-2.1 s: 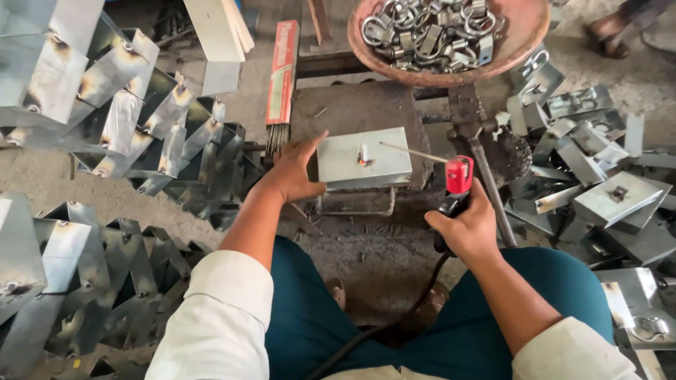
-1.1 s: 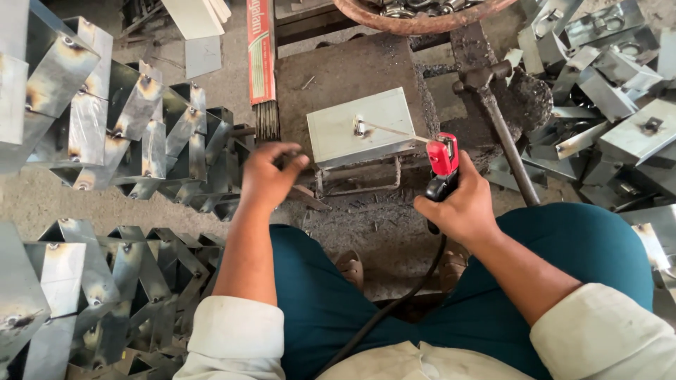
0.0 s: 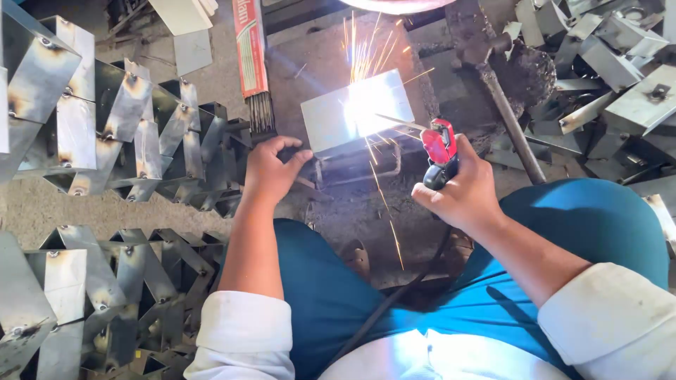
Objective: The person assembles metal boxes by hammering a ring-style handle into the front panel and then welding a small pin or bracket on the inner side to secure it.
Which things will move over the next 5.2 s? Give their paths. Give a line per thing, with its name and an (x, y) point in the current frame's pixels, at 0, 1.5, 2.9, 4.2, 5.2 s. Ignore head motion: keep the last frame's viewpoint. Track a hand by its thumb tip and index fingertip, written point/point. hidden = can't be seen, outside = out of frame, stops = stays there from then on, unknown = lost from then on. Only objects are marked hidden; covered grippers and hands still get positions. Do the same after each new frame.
red and black welding electrode holder: (440, 154) (442, 152) (379, 211) (375, 202) (368, 208)
left hand: (309, 154)/(298, 143) (310, 153)/(296, 144) (424, 259)/(431, 245) (426, 252)/(436, 246) (428, 257)/(426, 254)
right hand: (418, 188)/(437, 152) (419, 187)/(436, 145) (382, 238)/(384, 187) (377, 227)/(376, 179) (378, 232)/(371, 187)

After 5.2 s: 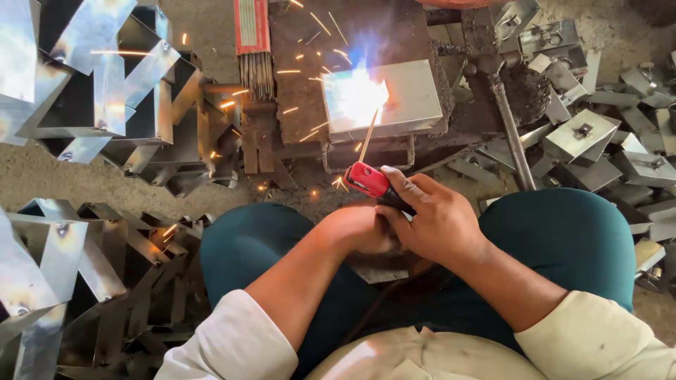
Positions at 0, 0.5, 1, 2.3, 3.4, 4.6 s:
metal box with welded pin: (381, 99) (381, 99) (371, 107) outside hidden hidden
red and black welding electrode holder: (377, 186) (429, 166) hidden (524, 262) hidden hidden
slotted metal box: hidden hidden hidden hidden outside (393, 116)
left hand: (402, 243)/(398, 241) (400, 240)/(394, 212) (333, 152)/(315, 63) (479, 137)/(474, 96) outside (390, 177)/(384, 161)
right hand: (382, 211)/(385, 165) (429, 187)/(442, 151) unknown

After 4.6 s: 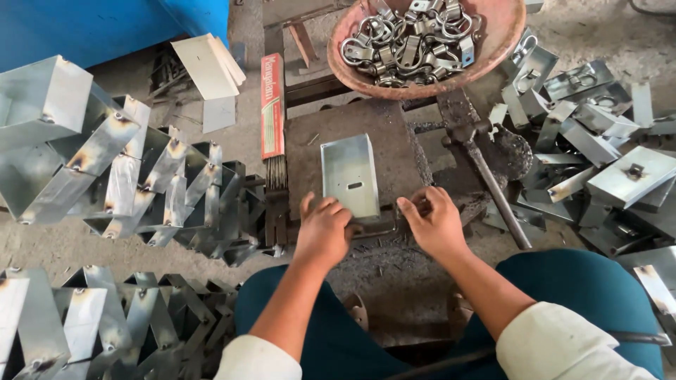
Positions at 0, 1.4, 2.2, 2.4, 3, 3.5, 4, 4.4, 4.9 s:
slotted metal box: (350, 177) (299, 169) (349, 188) (344, 208) (312, 174) (315, 174) (319, 174) (352, 237) (321, 178)
reddish bowl of ring handles: (426, 37) (426, 37) (426, 37) (426, 37) (428, 22) (437, 33) (445, 34) (441, 41) (454, 41)
left hand: (357, 229)/(350, 216) (289, 198)/(279, 197) (378, 178)/(366, 160) (437, 68)/(421, 58) (456, 83)/(423, 72) (447, 75)/(422, 59) (441, 91)/(427, 94) (442, 95)/(423, 105) (440, 113)/(425, 119)
right hand: (399, 202)/(416, 206) (389, 224)/(402, 236) (366, 206)/(379, 207) (367, 198)/(380, 208) (375, 201)/(378, 195) (374, 206)/(378, 208) (383, 192)/(389, 195) (372, 201)/(379, 205) (373, 197)/(379, 194)

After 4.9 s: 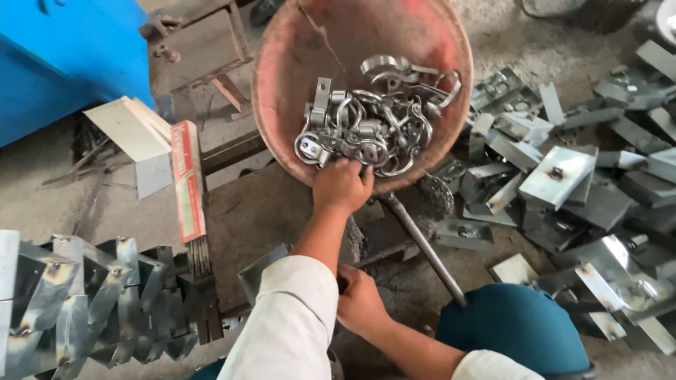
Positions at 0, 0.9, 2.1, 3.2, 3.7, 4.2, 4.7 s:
slotted metal box: (264, 274) (296, 302) (296, 302) (296, 302) (304, 293) (307, 286) (305, 286)
reddish bowl of ring handles: (362, 87) (363, 87) (336, 90) stops
steel ring handle with bracket: hidden hidden (306, 142) (284, 305) (274, 286) (279, 281) (278, 277)
metal-handled hammer: (419, 241) (419, 241) (419, 241) (419, 241) (409, 207) (347, 261) (315, 338)
left hand: (370, 167)/(358, 174) (306, 161)/(314, 160) (323, 148)/(313, 141) (246, 279)/(264, 285) (263, 268)/(266, 261) (268, 263)/(265, 253) (264, 263)/(266, 253)
right hand: (321, 288)/(328, 278) (325, 287)/(333, 287) (334, 273)/(342, 275) (309, 335)/(311, 331) (409, 231)/(426, 210) (361, 297)/(369, 256) (337, 362)/(336, 332)

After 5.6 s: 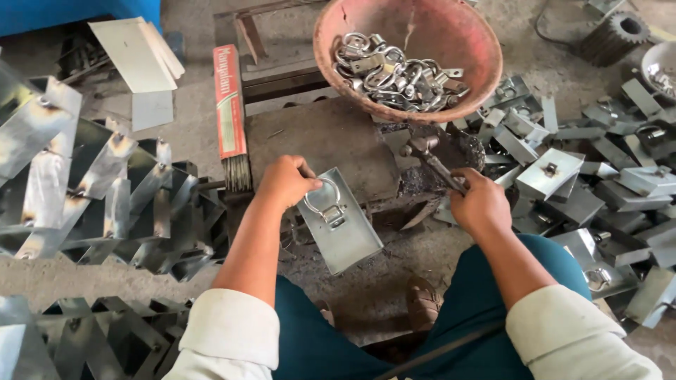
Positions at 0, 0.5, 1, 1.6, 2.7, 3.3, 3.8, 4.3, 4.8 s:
red and black welding electrode holder: hidden hidden hidden hidden (569, 132) (409, 169) (394, 176) stops
slotted metal box: (338, 221) (348, 212) (334, 156) (331, 158) (328, 155) (326, 152) stops
steel ring handle with bracket: (326, 203) (340, 194) (336, 131) (334, 155) (325, 146) stops
metal-handled hammer: (444, 173) (456, 162) (453, 169) stops
left hand: (319, 186)/(309, 180) (328, 171)/(328, 165) (339, 186)/(336, 185) (329, 156)/(329, 151) (323, 145)/(318, 140) (316, 143)/(315, 139) stops
right hand: (453, 192)/(455, 170) (456, 182)/(463, 162) (565, 189)/(576, 180) (583, 301)/(595, 298) (531, 159)/(560, 140) (383, 200)/(404, 172) (374, 210)/(395, 181) stops

